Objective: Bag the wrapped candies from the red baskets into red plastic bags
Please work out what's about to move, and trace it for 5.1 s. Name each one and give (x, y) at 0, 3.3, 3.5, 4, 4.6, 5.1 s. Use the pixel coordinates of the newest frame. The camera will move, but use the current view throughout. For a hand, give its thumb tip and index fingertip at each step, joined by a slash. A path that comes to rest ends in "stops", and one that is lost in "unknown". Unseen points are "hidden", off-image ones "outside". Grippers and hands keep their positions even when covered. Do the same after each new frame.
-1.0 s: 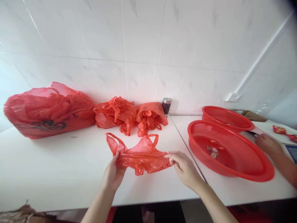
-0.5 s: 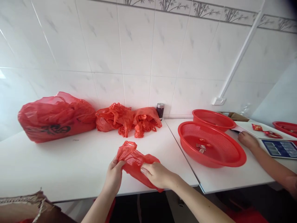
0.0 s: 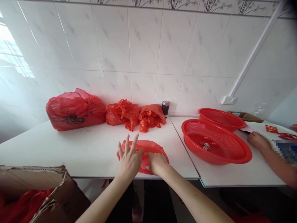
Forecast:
red plastic bag: (144, 155) (150, 148) (154, 147) (146, 146) (146, 142) (145, 141)
handful of wrapped candies: (206, 146) (186, 128) (177, 118) (148, 148) (148, 148) hidden
left hand: (136, 154)/(141, 151) (135, 142)/(136, 136) (139, 141)/(140, 133) (133, 143)/(131, 132) (129, 142)/(128, 140) (117, 137)/(115, 140)

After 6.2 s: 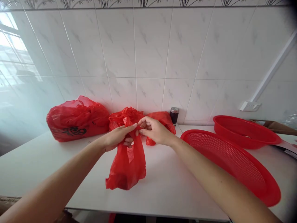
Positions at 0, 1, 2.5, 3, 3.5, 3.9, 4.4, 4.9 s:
red plastic bag: (127, 162) (137, 167) (143, 163) (148, 166) (110, 164) (73, 162) stops
red plastic bag: (151, 138) (151, 138) (151, 138) (151, 138) (151, 138) (160, 123) (163, 150) (149, 165)
left hand: (137, 124)/(137, 136) (110, 159)/(105, 170) (123, 155)/(120, 154) (140, 161)/(142, 156) unknown
right hand: (140, 131)/(139, 127) (153, 149)/(156, 155) unknown

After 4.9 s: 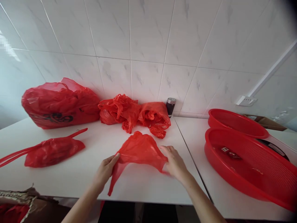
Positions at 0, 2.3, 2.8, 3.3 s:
red plastic bag: (140, 155) hidden (161, 180) (165, 169)
handful of wrapped candies: (230, 152) hidden hidden (192, 140)
red plastic basket: (251, 166) hidden (211, 148) (211, 148)

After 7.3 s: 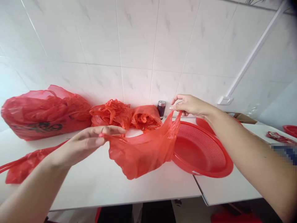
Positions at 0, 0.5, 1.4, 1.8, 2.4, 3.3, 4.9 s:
red plastic bag: (142, 154) (121, 173) (123, 166) (125, 167) (129, 159) (128, 157) (26, 171)
left hand: (108, 132)/(120, 133) (136, 127)/(131, 133) (127, 140)/(132, 136) (105, 160)/(109, 167) (119, 152)/(120, 153) unknown
right hand: (168, 113)/(171, 110) (126, 120)/(127, 116) (130, 138)/(127, 142) (146, 144)/(150, 149) (143, 147)/(145, 149) (149, 144)/(149, 145) (155, 140)/(154, 140)

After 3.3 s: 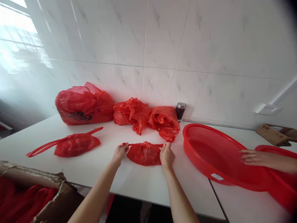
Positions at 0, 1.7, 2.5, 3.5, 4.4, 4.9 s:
red plastic bag: (145, 154) (72, 148) stops
red plastic bag: (168, 133) (166, 134) (151, 148) (163, 179) (162, 163) (161, 167)
right hand: (165, 145)/(165, 146) (172, 142)/(170, 143) (172, 164)/(169, 159) (174, 155)/(170, 156) (172, 167)/(174, 169) (183, 184)/(169, 168)

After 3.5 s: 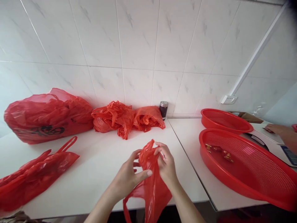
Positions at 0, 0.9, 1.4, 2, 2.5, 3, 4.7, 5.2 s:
red plastic bag: (151, 183) (150, 166) (150, 169) (156, 197) (148, 208) (171, 204) (166, 203) (158, 204)
handful of wrapped candies: (220, 152) (220, 152) (220, 152) (220, 152) (196, 162) (194, 167) hidden (154, 185)
red plastic basket: (250, 167) (250, 167) (250, 167) (245, 160) (194, 155) (201, 146) stops
left hand: (147, 166)/(143, 150) (108, 155)/(104, 152) (123, 163)/(133, 159) (127, 184)/(135, 165) (122, 207)/(133, 186) (160, 192)/(165, 197) (142, 160)/(140, 145) (130, 174)/(130, 173)
right hand: (160, 155)/(156, 157) (160, 167)/(162, 168) (173, 181)/(158, 169) (207, 153)/(206, 154) (181, 143)/(181, 134) (199, 176)/(190, 154) unknown

